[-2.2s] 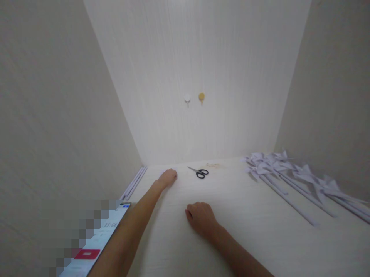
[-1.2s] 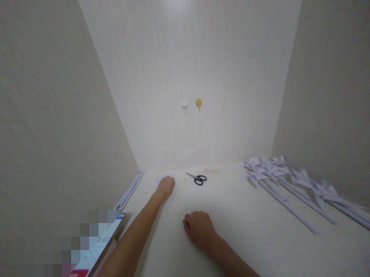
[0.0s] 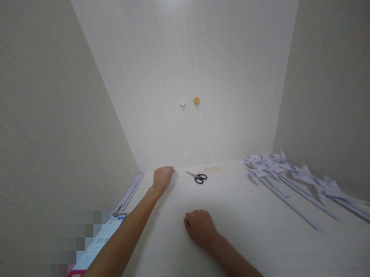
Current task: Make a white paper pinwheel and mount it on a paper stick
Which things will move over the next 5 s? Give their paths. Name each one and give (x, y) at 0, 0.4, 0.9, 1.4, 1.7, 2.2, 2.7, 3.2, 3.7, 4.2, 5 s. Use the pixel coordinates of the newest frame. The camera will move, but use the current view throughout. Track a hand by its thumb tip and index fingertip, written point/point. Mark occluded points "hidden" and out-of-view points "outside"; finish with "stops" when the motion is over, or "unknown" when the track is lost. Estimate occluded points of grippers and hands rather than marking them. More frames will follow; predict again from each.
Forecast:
white square paper sheet: (175, 172) (179, 174) (190, 185) (189, 207) (191, 213) (187, 219) (188, 226) (189, 230) (195, 239) (196, 213) (199, 221)
left hand: (173, 171)/(171, 173) (177, 171)/(174, 174) (176, 178)/(174, 181) (173, 200)/(174, 207) (174, 202)/(176, 210) (174, 202)/(174, 214) (182, 206)/(182, 214) (189, 211)/(190, 211) (198, 222)/(198, 213) (186, 206)/(197, 206) (199, 220)/(200, 223)
right hand: (187, 218)/(188, 224) (187, 219)/(188, 223) (188, 216)/(190, 221) (193, 208)/(192, 213) (201, 215)/(200, 205) (198, 230)/(200, 235) (196, 236)/(203, 244) (196, 235)/(197, 238) (196, 230)/(201, 230) (199, 211)/(205, 215) (210, 200)/(207, 202)

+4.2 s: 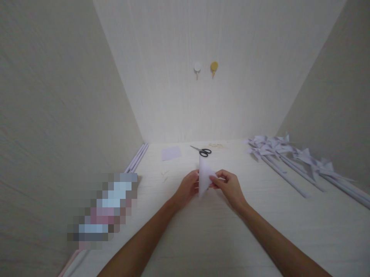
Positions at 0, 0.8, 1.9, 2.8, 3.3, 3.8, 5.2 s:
white square paper sheet: (205, 178) (207, 184) (219, 197) (219, 197) (220, 196) (220, 196) (210, 181)
left hand: (197, 171)/(205, 173) (208, 183)/(208, 186) (221, 203)/(217, 204) (222, 204)/(218, 206) (221, 202)/(217, 205) (221, 201)/(217, 204) (193, 177)/(196, 173)
right hand: (209, 176)/(213, 180) (220, 168)/(215, 170) (216, 176)/(216, 175) (217, 176)/(218, 178) (215, 174)/(216, 177) (217, 172)/(218, 176) (222, 169)/(224, 171)

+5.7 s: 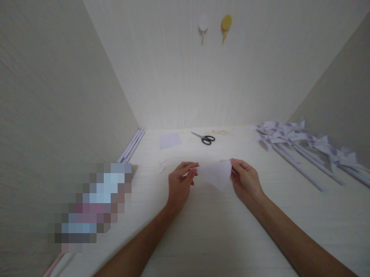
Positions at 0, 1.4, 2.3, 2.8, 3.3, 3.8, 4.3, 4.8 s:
left hand: (196, 168)/(200, 165) (193, 165)/(197, 165) (190, 164)/(194, 164) (187, 161)/(193, 160) (192, 163)/(196, 159) (191, 164)/(196, 165) (192, 164)/(197, 162) (189, 162)/(197, 162)
right hand: (231, 160)/(232, 161) (229, 160)/(229, 160) (225, 161)/(223, 161) (225, 161)/(223, 161) (227, 160)/(224, 161) (226, 160)/(223, 163) (225, 158)/(218, 162) (225, 158)/(215, 161)

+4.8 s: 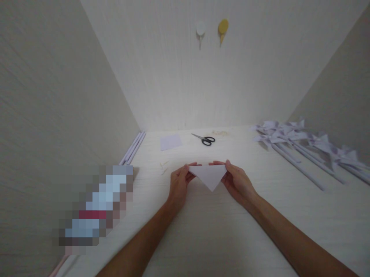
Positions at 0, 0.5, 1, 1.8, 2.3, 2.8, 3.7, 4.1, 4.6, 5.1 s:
white square paper sheet: (210, 175) (208, 175) (209, 176) (214, 176) (218, 190) (214, 191) (214, 188) (213, 203) (228, 183) (227, 183)
left hand: (189, 163)/(197, 164) (187, 163)/(196, 164) (186, 163)/(195, 165) (195, 165)/(203, 169) (212, 183)/(209, 195) (211, 180)/(208, 192) (208, 178)/(209, 189) (213, 180)/(210, 189) (213, 183)/(209, 193) (207, 175)/(204, 188)
right hand: (225, 159)/(215, 162) (224, 159)/(215, 163) (225, 159)/(217, 164) (230, 158)/(223, 165) (221, 166)/(217, 174) (213, 172)/(214, 179) (225, 160)/(226, 171) (214, 171)/(222, 182) (232, 158)/(236, 168) (231, 159)/(238, 169)

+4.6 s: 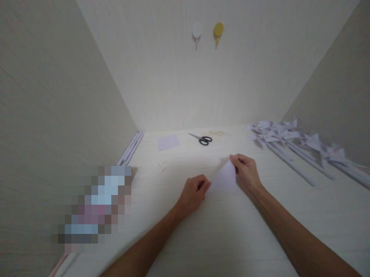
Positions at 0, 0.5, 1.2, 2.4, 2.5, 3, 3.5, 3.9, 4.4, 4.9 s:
white square paper sheet: (224, 180) (223, 181) (222, 182) (219, 174) (218, 173) (208, 168) (214, 173) (209, 168) (213, 168) (210, 175)
left hand: (210, 181)/(206, 190) (204, 173)/(201, 185) (211, 182)/(205, 191) (218, 183)/(210, 180) (221, 186)/(212, 180) (212, 177)/(214, 187) (216, 184)/(216, 191) (211, 177)/(212, 185) (217, 182)/(213, 176) (203, 168)/(203, 175)
right hand: (228, 156)/(232, 166) (227, 157)/(233, 167) (224, 158)/(229, 168) (233, 155)/(230, 151) (232, 155)/(229, 150) (213, 167)/(218, 180) (231, 152)/(239, 167) (229, 154)/(232, 171) (219, 158)/(226, 172) (215, 163)/(222, 178)

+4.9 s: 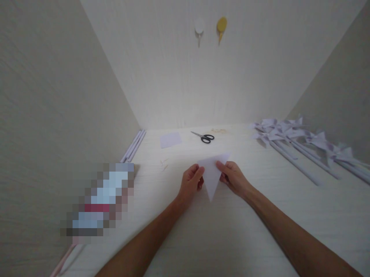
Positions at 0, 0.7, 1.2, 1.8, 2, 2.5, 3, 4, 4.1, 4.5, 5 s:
left hand: (204, 166)/(204, 173) (207, 170)/(202, 179) (205, 167)/(205, 181) (207, 175)/(204, 180) (206, 177)/(206, 182) (204, 178)/(206, 184) (204, 172)/(204, 175) (203, 169)/(199, 171) (204, 170)/(199, 171) (212, 177)/(205, 171) (212, 176)/(210, 182)
right hand: (216, 161)/(224, 176) (224, 156)/(225, 165) (219, 161)/(221, 167) (220, 158)/(219, 164) (222, 157)/(220, 164) (216, 161)/(215, 165) (217, 165)/(214, 164) (207, 174)/(211, 169) (208, 171)/(211, 171) (216, 161)/(215, 167) (220, 157)/(221, 162)

